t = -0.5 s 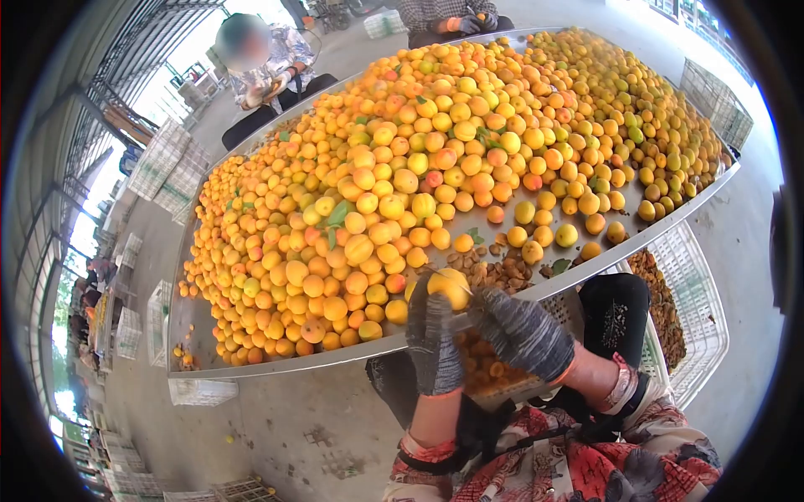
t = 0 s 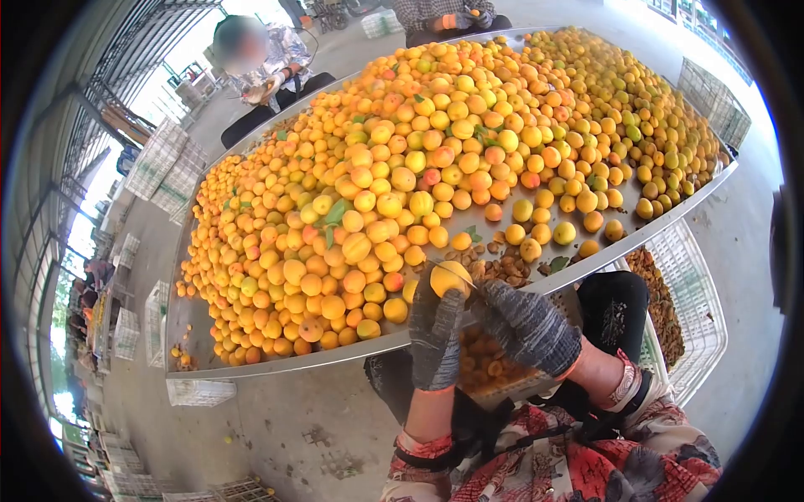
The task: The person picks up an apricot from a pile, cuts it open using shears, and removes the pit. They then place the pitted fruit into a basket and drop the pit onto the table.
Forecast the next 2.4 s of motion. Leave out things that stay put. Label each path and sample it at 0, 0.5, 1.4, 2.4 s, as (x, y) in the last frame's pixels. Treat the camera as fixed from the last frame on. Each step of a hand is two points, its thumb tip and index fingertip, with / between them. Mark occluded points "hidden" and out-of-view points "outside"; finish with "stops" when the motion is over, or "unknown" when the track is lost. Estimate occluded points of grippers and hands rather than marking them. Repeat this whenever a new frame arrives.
yellow-orange apricot: (450, 280) (453, 289) (460, 297) (458, 285)
left hand: (449, 293)/(446, 277) (463, 301)/(442, 276) (470, 314)/(453, 292) (439, 291)/(459, 277)
right hand: (492, 338)/(479, 300) (498, 333)/(480, 297) (510, 335)/(487, 309) (498, 330)/(487, 298)

